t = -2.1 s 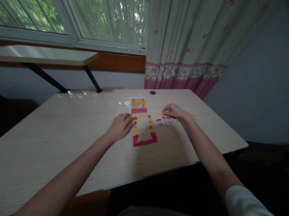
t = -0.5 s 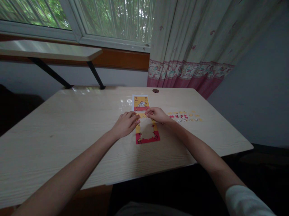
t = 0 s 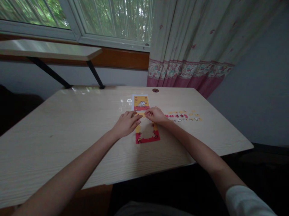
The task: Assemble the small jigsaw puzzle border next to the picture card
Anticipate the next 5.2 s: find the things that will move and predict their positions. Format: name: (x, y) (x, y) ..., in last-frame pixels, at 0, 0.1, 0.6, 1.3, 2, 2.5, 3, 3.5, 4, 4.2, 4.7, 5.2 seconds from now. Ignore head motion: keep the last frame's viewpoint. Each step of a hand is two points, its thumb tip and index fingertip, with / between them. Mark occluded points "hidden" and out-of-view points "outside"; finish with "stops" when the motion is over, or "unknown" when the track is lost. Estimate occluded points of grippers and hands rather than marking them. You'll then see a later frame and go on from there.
yellow puzzle piece: (144, 115) (144, 115) (149, 111) (166, 112) stops
yellow puzzle piece: hidden hidden hidden hidden (171, 112) (164, 109) (146, 115) stops
right hand: (146, 115)/(145, 115) (146, 115)/(145, 115) (151, 112)/(150, 112) (168, 111)/(166, 111) (172, 114)/(171, 113) (164, 111)/(165, 109) (145, 117)/(145, 116) (145, 116)/(144, 115) (148, 116)/(147, 116) (148, 116)/(147, 117) (150, 117)/(147, 116) (169, 108)/(166, 109)

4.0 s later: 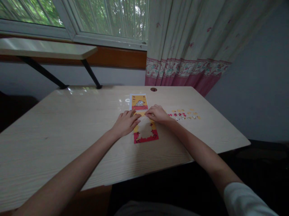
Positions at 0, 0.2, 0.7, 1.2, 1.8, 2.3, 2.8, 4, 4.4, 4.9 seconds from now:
right hand: (147, 115)/(145, 115) (146, 116)/(145, 116) (148, 116)/(146, 116) (167, 106)/(164, 108) (184, 108)/(183, 108) (181, 110)/(180, 109) (164, 110)/(163, 110) (167, 111)/(165, 110) (168, 111)/(166, 111) (165, 112)/(165, 112)

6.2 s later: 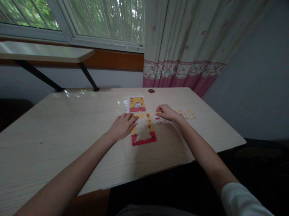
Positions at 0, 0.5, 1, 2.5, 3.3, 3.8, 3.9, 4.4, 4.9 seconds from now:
yellow puzzle piece: (156, 113) (153, 109) (138, 118) (145, 117) stops
left hand: (136, 123)/(137, 119) (136, 122)/(138, 118) (138, 119)/(138, 121) (140, 124)/(143, 118) stops
right hand: (156, 114)/(157, 113) (152, 111)/(150, 108) (138, 121)/(137, 117) (147, 117)/(146, 115) (146, 117)/(146, 116) (147, 116)/(146, 115) (145, 118)/(145, 116) (145, 115)/(145, 115) (165, 104)/(166, 106)

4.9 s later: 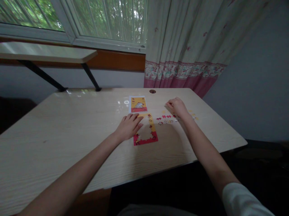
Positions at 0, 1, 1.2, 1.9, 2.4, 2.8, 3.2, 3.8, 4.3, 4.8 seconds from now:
yellow puzzle piece: (188, 112) (188, 112) (188, 111) (187, 110) (154, 110) (142, 118) (172, 105) (194, 113) (193, 114) hidden
yellow patterned puzzle piece: (197, 118) (197, 118) (197, 118) (197, 118) (197, 118) (197, 118) (197, 118) (197, 117) (196, 117) (187, 111)
left hand: (142, 124)/(142, 118) (141, 124)/(141, 118) (141, 124)/(141, 118) (139, 121)/(138, 116) (139, 119)/(140, 120) (140, 120)/(139, 121) (133, 119)/(134, 120) (131, 119)/(131, 121) (129, 119)/(129, 121) (133, 123)/(135, 122)
right hand: (167, 104)/(167, 106) (187, 112)/(192, 111) (187, 112)/(191, 113) (187, 110)/(188, 111) (155, 110)/(154, 109) (142, 120)/(142, 118) (174, 104)/(172, 104) (193, 113)/(193, 114) (194, 118)/(196, 119) (189, 112)/(188, 114)

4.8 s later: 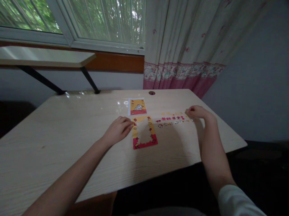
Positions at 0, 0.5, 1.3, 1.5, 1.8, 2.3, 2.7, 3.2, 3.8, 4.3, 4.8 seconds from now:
yellow patterned puzzle piece: (186, 112) (150, 121) (191, 111) hidden hidden hidden hidden hidden hidden hidden hidden
yellow and white puzzle piece: (187, 113) (187, 113) (187, 113) (187, 113) (187, 114) (176, 112) (158, 119) (150, 126) (153, 123) (186, 113) (186, 114)
left hand: (132, 126)/(135, 124) (133, 127)/(135, 126) (132, 128)/(135, 125) (132, 128)/(134, 125) (132, 127)/(134, 125) (132, 127)/(134, 125) (136, 125)/(138, 125) (145, 127)/(145, 128) (140, 126)/(141, 127) (129, 123)/(128, 124) (128, 123)/(127, 124)
right hand: (188, 114)/(188, 115) (152, 124)/(152, 126) (190, 112)/(191, 112) (187, 115)/(186, 114) (187, 116)/(187, 116) (176, 112)/(176, 110) (158, 117)/(159, 116) (151, 126)/(151, 124) (152, 124)/(153, 122) (185, 111)/(184, 112) (185, 113)/(184, 114)

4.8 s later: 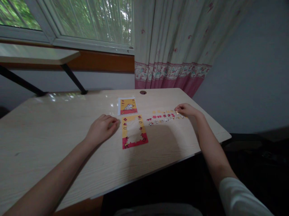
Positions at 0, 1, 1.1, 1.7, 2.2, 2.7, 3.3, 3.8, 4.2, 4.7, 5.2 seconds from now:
yellow patterned puzzle piece: hidden (186, 116) (187, 115) (174, 108) (131, 118) (128, 120) (128, 121) (128, 121) (128, 122) (129, 122) (166, 109)
left hand: (118, 123)/(117, 124) (120, 123)/(119, 124) (119, 123)/(118, 124) (120, 123)/(119, 124) (121, 126)/(123, 127) (121, 126)/(123, 127) (121, 126)/(123, 128) (122, 126)/(123, 128) (122, 126)/(124, 127) stops
right hand: (176, 111)/(176, 112) (186, 117)/(190, 118) (186, 118)/(189, 118) (174, 112)/(175, 110) (131, 120)/(131, 117) (128, 122)/(128, 119) (128, 123)/(128, 119) (129, 123)/(129, 120) (130, 124)/(129, 122) (131, 124)/(129, 123) (166, 111)/(168, 110)

